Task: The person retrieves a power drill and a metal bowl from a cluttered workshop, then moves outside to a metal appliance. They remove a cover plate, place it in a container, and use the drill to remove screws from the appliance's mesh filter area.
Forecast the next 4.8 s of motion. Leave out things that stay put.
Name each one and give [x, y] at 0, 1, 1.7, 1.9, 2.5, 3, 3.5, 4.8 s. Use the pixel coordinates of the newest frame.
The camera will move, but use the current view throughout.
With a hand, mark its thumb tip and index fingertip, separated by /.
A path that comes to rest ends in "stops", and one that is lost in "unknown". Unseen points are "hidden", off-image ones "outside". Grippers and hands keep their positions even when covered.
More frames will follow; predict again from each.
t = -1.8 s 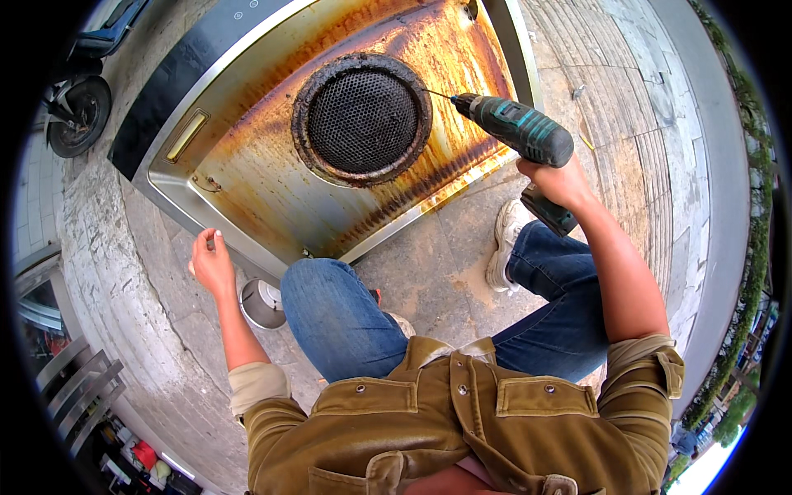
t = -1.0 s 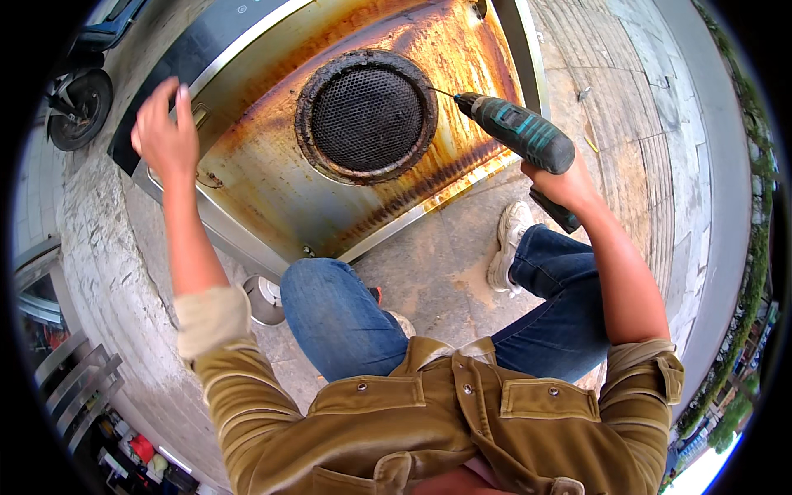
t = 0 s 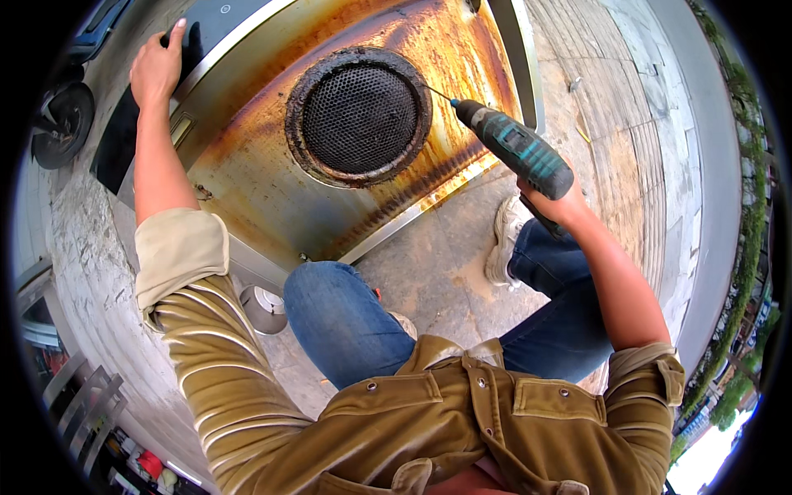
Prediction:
teal and black cordless drill: [522, 151] [638, 144] [640, 150] [634, 147] [549, 153] [511, 165] [439, 245] [363, 244]
left hand: [183, 22]/[159, 33] [389, 71]/[391, 61] [442, 80]/[438, 80] [442, 98]/[445, 92] [239, 312]/[241, 306] [253, 267]/[253, 258] [353, 193]/[379, 195] [328, 169]/[346, 179]
right hand: [522, 179]/[524, 169] [598, 174]/[600, 164] [607, 183]/[609, 173] [601, 184]/[603, 175] [531, 200]/[531, 181] [510, 210]/[508, 189] [459, 248]/[448, 225] [395, 248]/[386, 230]

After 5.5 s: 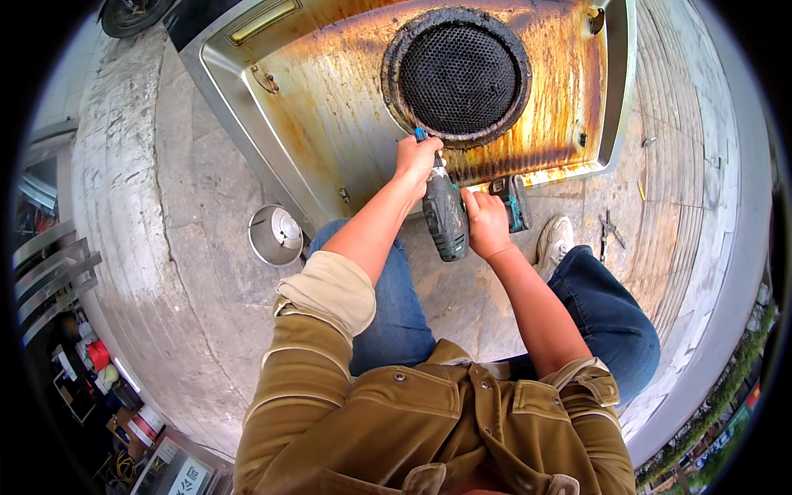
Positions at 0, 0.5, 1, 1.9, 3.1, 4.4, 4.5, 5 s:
teal and black cordless drill: [448, 213] [444, 215] [414, 218] [430, 217] [569, 222] [597, 117] [606, 118] [624, 100]
round black mesh filter: [457, 78] [457, 78] [457, 78] [487, 114] [508, 159] [455, 74] [460, 74] [478, 76]
left hand: [440, 144]/[435, 146] [438, 139]/[436, 144] [429, 136]/[422, 145] [456, 117]/[449, 130] [382, 101]/[377, 117] [389, 135]/[376, 167] [396, 136]/[377, 169] [440, 148]/[424, 170]
right hand: [467, 216]/[462, 194] [467, 217]/[462, 198] [437, 234]/[437, 204] [455, 227]/[459, 209] [567, 258]/[557, 220] [575, 139]/[576, 104] [578, 137]/[578, 104] [589, 119]/[585, 111]

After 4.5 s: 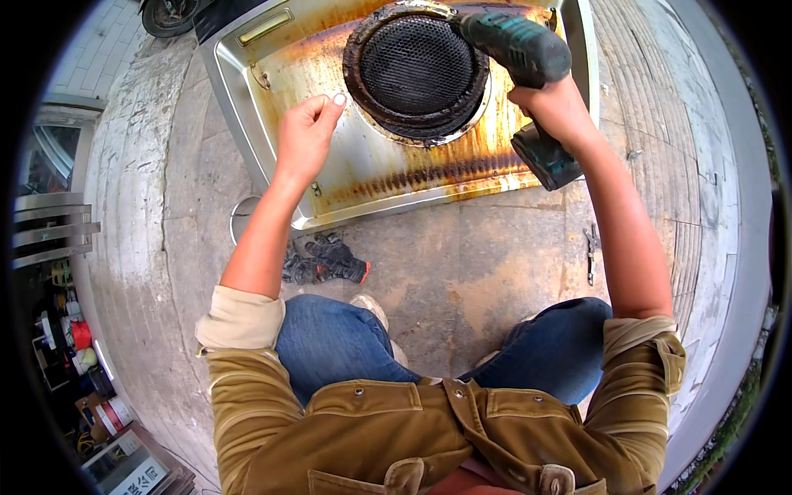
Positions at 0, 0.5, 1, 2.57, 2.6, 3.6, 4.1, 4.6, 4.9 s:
teal and black cordless drill: [526, 59] [531, 32] [555, 28] [578, 258] [578, 258] [578, 258] [578, 258] hidden hidden
left hand: [340, 99]/[325, 129] [383, 116]/[370, 138] [401, 134]/[392, 145] [490, 285]/[514, 249] [488, 283]/[512, 243] outside unknown
right hand: [511, 93]/[510, 66] [509, 64]/[508, 62] [532, 18]/[529, 24] [595, 218]/[607, 190] [601, 222]/[612, 191] [467, 463]/[441, 454] unknown

